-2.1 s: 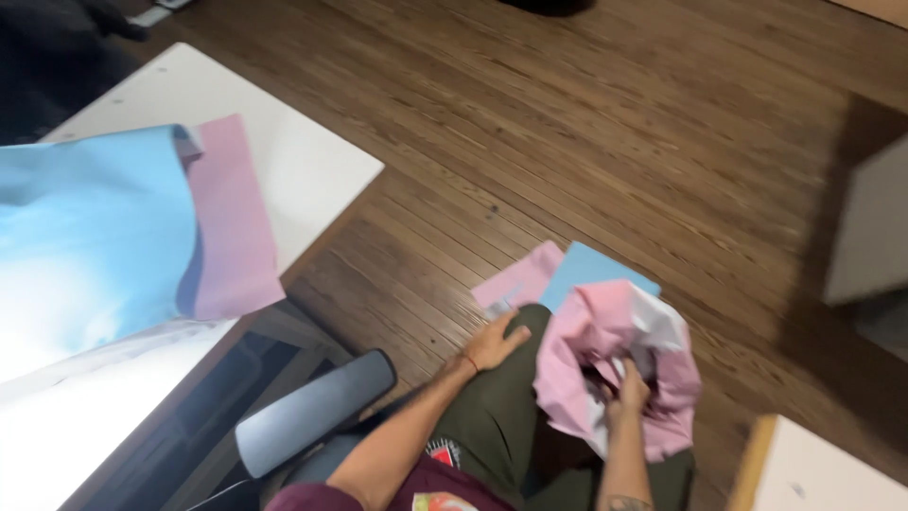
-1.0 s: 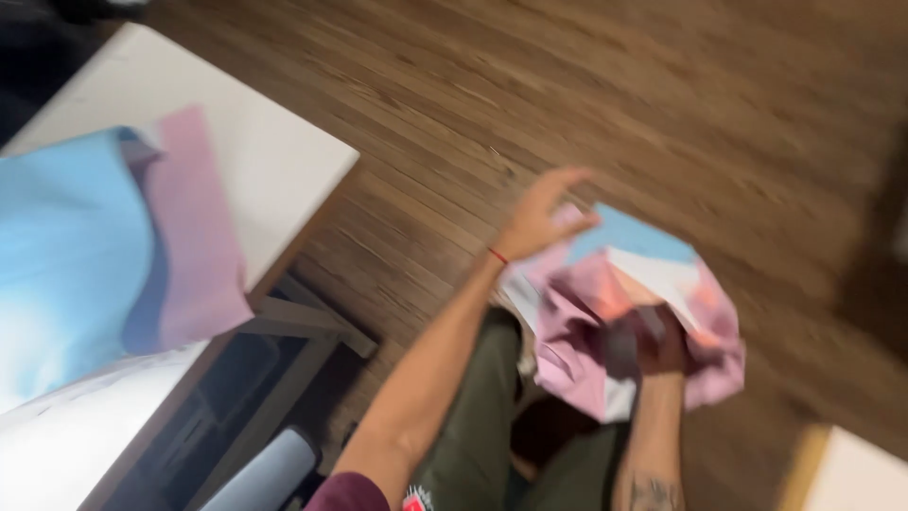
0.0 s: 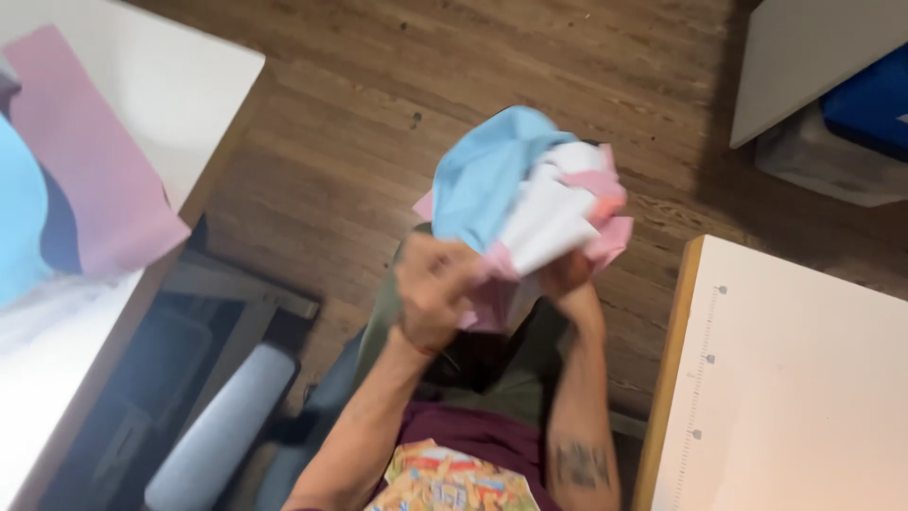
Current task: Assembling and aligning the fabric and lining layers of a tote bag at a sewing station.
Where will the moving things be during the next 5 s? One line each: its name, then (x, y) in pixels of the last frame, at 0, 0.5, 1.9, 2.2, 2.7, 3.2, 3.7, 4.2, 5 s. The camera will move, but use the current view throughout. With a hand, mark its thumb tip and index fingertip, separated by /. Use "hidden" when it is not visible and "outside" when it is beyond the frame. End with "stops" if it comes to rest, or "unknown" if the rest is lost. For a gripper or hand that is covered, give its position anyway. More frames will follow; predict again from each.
pink, blue and white tote bag with black base: (528, 210) (488, 262) (597, 257) (597, 279) (549, 322) (551, 281) (538, 291) (521, 310) (517, 333)
left hand: (478, 280)/(486, 266) (491, 193)/(482, 163) (575, 401)/(595, 385) (536, 372)/(517, 348) (429, 234)/(433, 219) (454, 262)/(448, 255) (388, 177)/(400, 182) (396, 147)/(439, 155) (477, 146)/(481, 166)
right hand: (526, 278)/(530, 248) (539, 287)/(532, 235) (597, 279)/(602, 276) (597, 283)/(603, 280) (608, 305)/(616, 302) (610, 304)/(618, 300) (618, 304)/(628, 299) (626, 306)/(637, 299) (647, 306)/(660, 297)

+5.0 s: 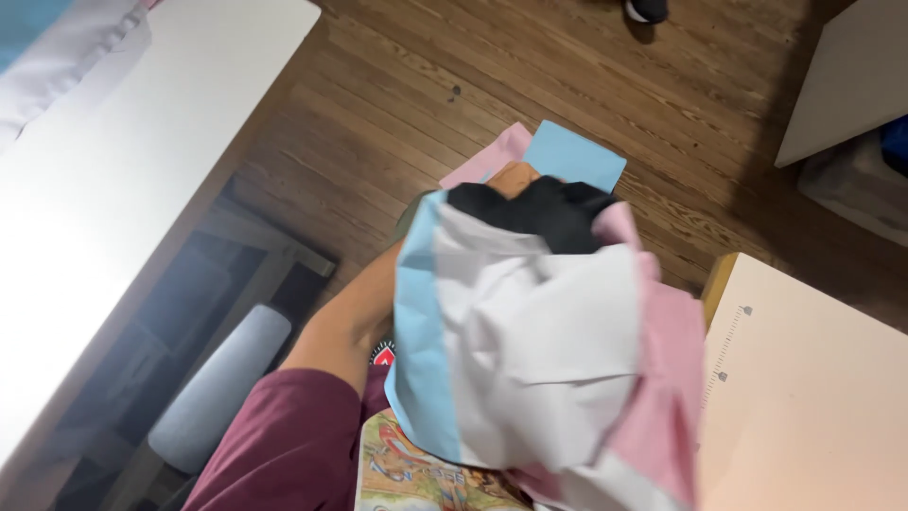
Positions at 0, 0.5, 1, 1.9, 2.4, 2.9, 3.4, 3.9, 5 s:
pink, blue and white tote bag with black base: (550, 341) (598, 334) (636, 351) (577, 363) (566, 355) (597, 343) (597, 357) (572, 335) (572, 338)
left hand: (546, 146)/(544, 167) (573, 277)/(578, 244) (485, 211)/(455, 224) (685, 371)/(671, 348) (585, 200)/(560, 206) (609, 227)/(564, 184) (736, 305)/(716, 275) (743, 209)/(719, 187) (581, 220)/(569, 193)
right hand: (690, 338)/(706, 332) (665, 336)/(682, 329) (677, 333)/(695, 323) (693, 332)/(712, 319) (703, 326)/(722, 312) (717, 321)/(736, 305) (733, 321)/(752, 304) (740, 322)/(757, 302) (759, 315)/(773, 292)

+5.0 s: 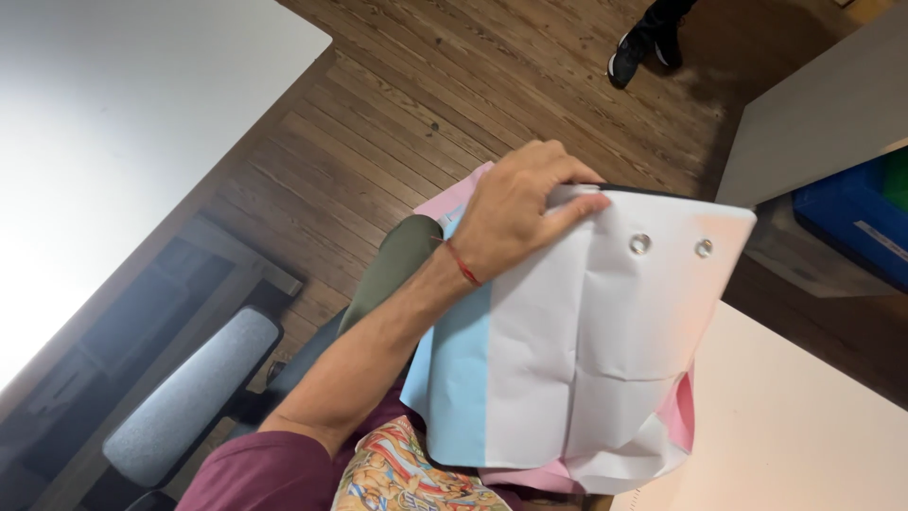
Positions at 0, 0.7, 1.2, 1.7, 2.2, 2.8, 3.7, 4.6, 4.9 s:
pink, blue and white tote bag with black base: (567, 334) (571, 336) (544, 293) (566, 256) (527, 241) (594, 280) (539, 234) (558, 192) (557, 185)
left hand: (606, 209)/(593, 187) (598, 206)/(623, 189) (582, 189)/(564, 172) (550, 167)/(553, 154) (601, 258)/(587, 244) (495, 198)/(484, 188) (481, 173)/(460, 120) (618, 115)/(600, 111) (583, 109)/(556, 88)
right hand: (725, 323)/(736, 304) (736, 320)/(742, 299) (741, 279)/(746, 260) (797, 299)/(802, 273) (630, 277)/(650, 246) (736, 200)/(734, 214) (655, 263)/(657, 241) (528, 262)/(609, 238) (616, 236)/(663, 229)

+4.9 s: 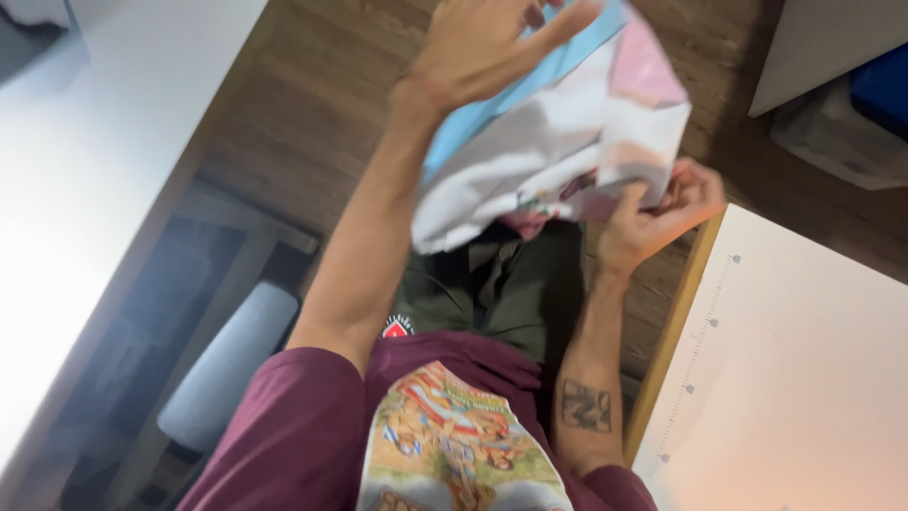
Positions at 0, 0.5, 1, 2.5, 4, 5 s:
pink, blue and white tote bag with black base: (560, 135) (558, 107) (590, 138) (564, 264) (632, 268) (639, 260)
left hand: (582, 42)/(551, 19) (453, 130)/(447, 121) unknown
right hand: (632, 186)/(685, 173) (580, 149)/(633, 115) (782, 192)/(771, 178) (684, 275)/(665, 280) (775, 316)/(748, 303) (769, 287)/(746, 270)

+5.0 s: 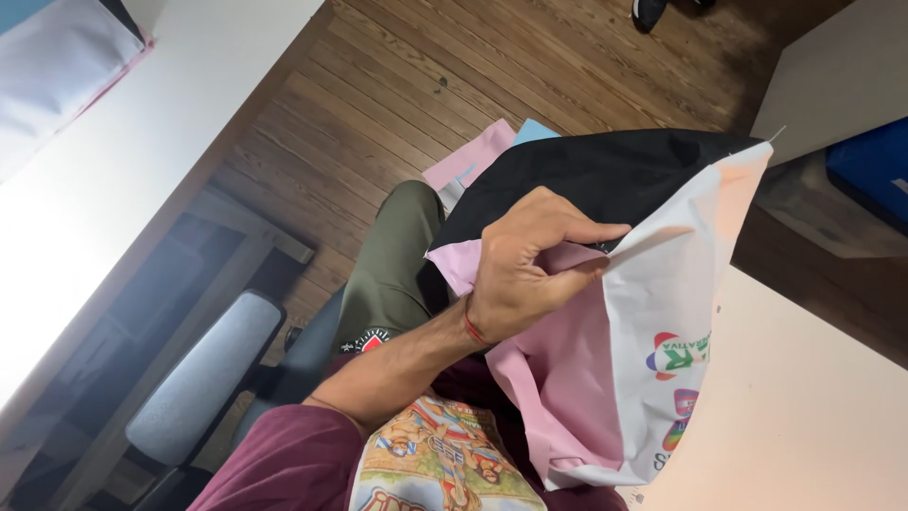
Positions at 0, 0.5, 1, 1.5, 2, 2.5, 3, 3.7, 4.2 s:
pink, blue and white tote bag with black base: (610, 291) (606, 312) (539, 307) (550, 308) (583, 225) (558, 202) (560, 210) (562, 208) (510, 232)
left hand: (601, 265)/(616, 225) (514, 315)/(506, 303) (574, 193)/(543, 156) (543, 130)/(520, 129) (522, 85)/(492, 108) (555, 160)/(524, 161) (552, 255)/(568, 240) (547, 295)/(558, 278) (560, 115)/(497, 127)
right hand: (735, 322)/(715, 306) (758, 328)/(737, 306) (767, 339)/(745, 315) (773, 310)/(746, 283) (780, 298)/(753, 268) (552, 278)/(592, 248) (574, 276)/(589, 265) (580, 297)/(589, 293) (565, 282)/(571, 274)

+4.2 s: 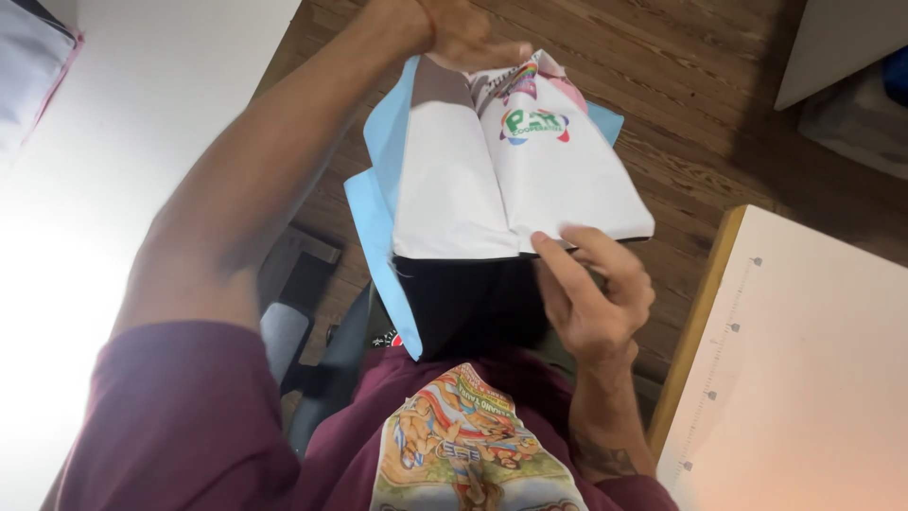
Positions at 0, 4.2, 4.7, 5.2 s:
pink, blue and white tote bag with black base: (490, 199) outside outside (709, 246)
left hand: (532, 56)/(470, 83) outside outside outside

